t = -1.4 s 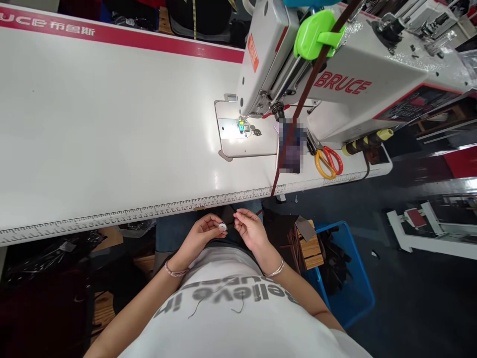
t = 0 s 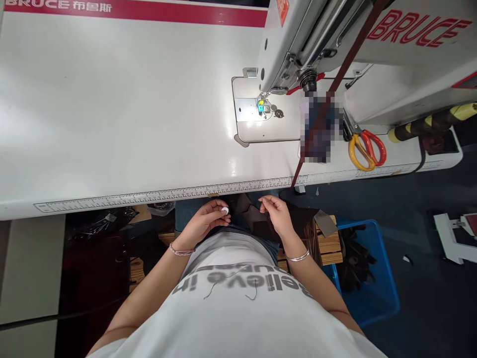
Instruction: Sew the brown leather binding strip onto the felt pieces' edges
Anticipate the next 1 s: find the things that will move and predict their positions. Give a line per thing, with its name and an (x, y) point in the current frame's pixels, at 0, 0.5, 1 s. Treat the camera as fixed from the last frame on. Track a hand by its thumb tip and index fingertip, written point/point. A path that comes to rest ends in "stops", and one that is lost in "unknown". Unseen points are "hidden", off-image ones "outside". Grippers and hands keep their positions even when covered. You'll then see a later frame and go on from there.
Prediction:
left hand: (228, 209)/(227, 208) (243, 212)/(240, 206) (243, 199)/(240, 199)
right hand: (262, 198)/(258, 202) (236, 217)/(233, 207) (239, 206)/(237, 196)

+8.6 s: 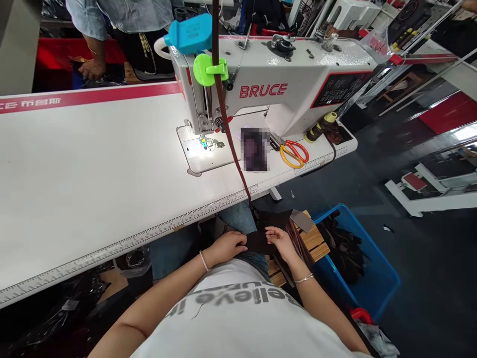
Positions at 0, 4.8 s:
long dark felt piece: (256, 242) (236, 277)
left hand: (246, 248)/(240, 249) outside/(112, 324)

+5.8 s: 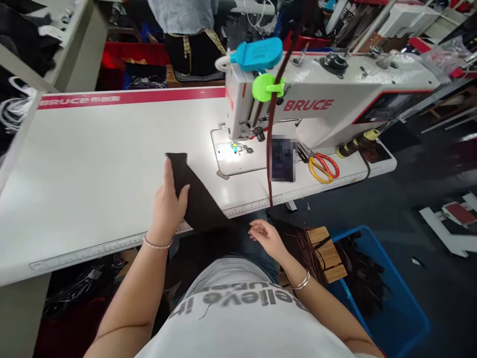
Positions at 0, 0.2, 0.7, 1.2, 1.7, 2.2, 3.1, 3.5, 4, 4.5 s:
long dark felt piece: (200, 207) (201, 203) (204, 204) (211, 201) (205, 197) (202, 193) (197, 194) (196, 195) (196, 196) (198, 198)
brown leather binding strip: hidden hidden hidden (241, 222) (259, 227) (321, 244) (270, 225) (282, 232) (298, 238) (312, 243)
left hand: (186, 186)/(164, 160) (193, 185)/(191, 165) (191, 183)/(196, 175) (233, 221)/(240, 205) (220, 207)/(229, 205) (216, 201)/(225, 199) (207, 188)/(215, 187) (204, 187)/(214, 186) (205, 187)/(215, 187) (214, 204)/(222, 191)
right hand: (249, 229)/(248, 226) (281, 247)/(278, 245) (288, 232)/(285, 232) (240, 224)/(240, 229) (296, 245)/(300, 258) unknown

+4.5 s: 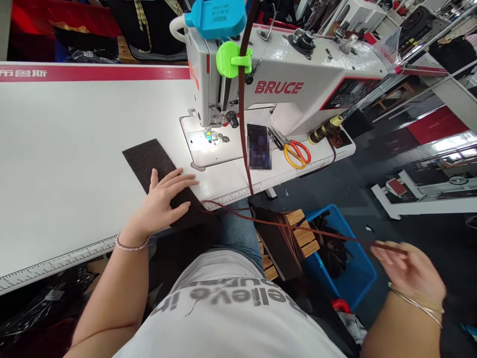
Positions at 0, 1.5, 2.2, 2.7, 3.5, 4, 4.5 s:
long dark felt piece: (171, 193) (177, 189) (197, 188) (202, 193) (211, 193) (212, 197) (213, 197)
brown leather binding strip: (291, 226) (217, 199) (215, 193) (221, 186) (220, 178) (232, 192) (230, 196)
left hand: (191, 198)/(198, 184) (192, 197)/(206, 192) (214, 205)/(222, 189) (212, 196)/(215, 182) (210, 181)/(220, 172) (212, 184)/(214, 169) (214, 186)/(217, 168)
right hand: (398, 248)/(383, 259) (228, 201)/(227, 206) (222, 191)/(214, 186) (212, 181)/(213, 175) (218, 177)/(216, 173) (250, 209)/(246, 214) (247, 226)/(232, 209)

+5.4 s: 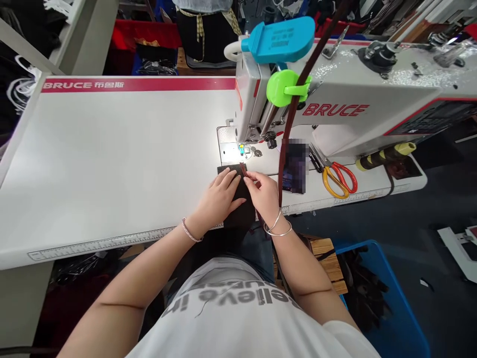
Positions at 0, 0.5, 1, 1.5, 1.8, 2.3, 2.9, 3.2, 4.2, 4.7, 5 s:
brown leather binding strip: (247, 179) (245, 171) (245, 171) (246, 171) (249, 174) (249, 174) (248, 173) (245, 168) (244, 157) stops
left hand: (244, 197)/(242, 176) (238, 186)/(244, 170) (236, 183)/(245, 168) (236, 181)/(245, 166) (235, 181)/(245, 166) (235, 182)/(244, 167) (236, 181)/(244, 168) (236, 180)/(244, 168) (236, 168)/(242, 157) stops
right hand: (246, 177)/(244, 173) (245, 174)/(242, 172) (244, 174)/(241, 173) (246, 175)/(241, 173) (245, 174)/(241, 173) (247, 174)/(242, 172) (246, 175)/(242, 172) (245, 176)/(242, 171) (239, 171)/(242, 159) stops

